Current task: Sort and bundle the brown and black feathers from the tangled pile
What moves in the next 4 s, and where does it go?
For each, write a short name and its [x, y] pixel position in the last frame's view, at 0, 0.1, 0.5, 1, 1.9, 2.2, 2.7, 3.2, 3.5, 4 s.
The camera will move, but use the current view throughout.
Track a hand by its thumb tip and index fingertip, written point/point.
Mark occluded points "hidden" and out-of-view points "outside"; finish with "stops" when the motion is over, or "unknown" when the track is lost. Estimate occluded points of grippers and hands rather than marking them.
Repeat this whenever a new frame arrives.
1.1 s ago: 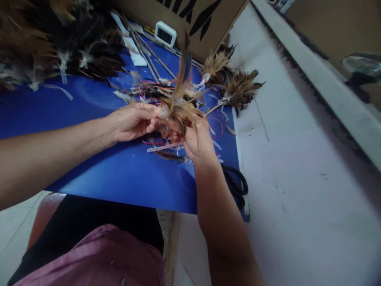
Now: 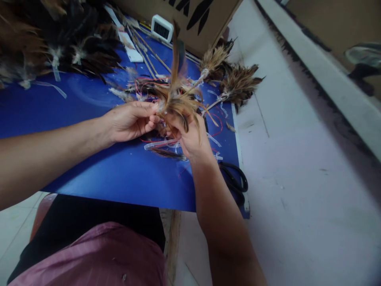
brown feather bundle with a long dark plume: [174, 102] [173, 98] [175, 103] [177, 101] [177, 100] [178, 101] [171, 93] [174, 93] [176, 100] [177, 104]
left hand: [159, 112]/[159, 110] [157, 110]/[158, 108] [158, 113]/[164, 110] [159, 112]/[157, 111] [158, 111]/[156, 111] [159, 112]/[157, 111] [156, 102]/[149, 101] [156, 100]/[151, 103] [160, 98]/[155, 109] [158, 104]/[156, 107]
right hand: [167, 107]/[167, 112] [175, 104]/[172, 113] [172, 107]/[172, 118] [166, 109]/[170, 121] [160, 112]/[163, 109] [165, 108]/[165, 115] [163, 112]/[164, 120] [160, 114]/[165, 110] [159, 119]/[157, 120] [154, 122]/[152, 126]

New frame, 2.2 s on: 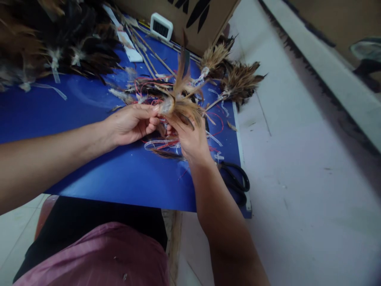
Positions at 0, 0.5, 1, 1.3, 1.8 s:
brown feather bundle with a long dark plume: [179, 102] [172, 93] [174, 94] [176, 101] [178, 104]
left hand: [160, 112]/[157, 112] [157, 102]/[150, 102] [156, 101]/[152, 104] [161, 99]/[155, 110] [159, 104]/[156, 108]
right hand: [166, 109]/[165, 116] [163, 113]/[164, 121] [160, 115]/[166, 110] [159, 120]/[157, 121] [155, 123]/[152, 127]

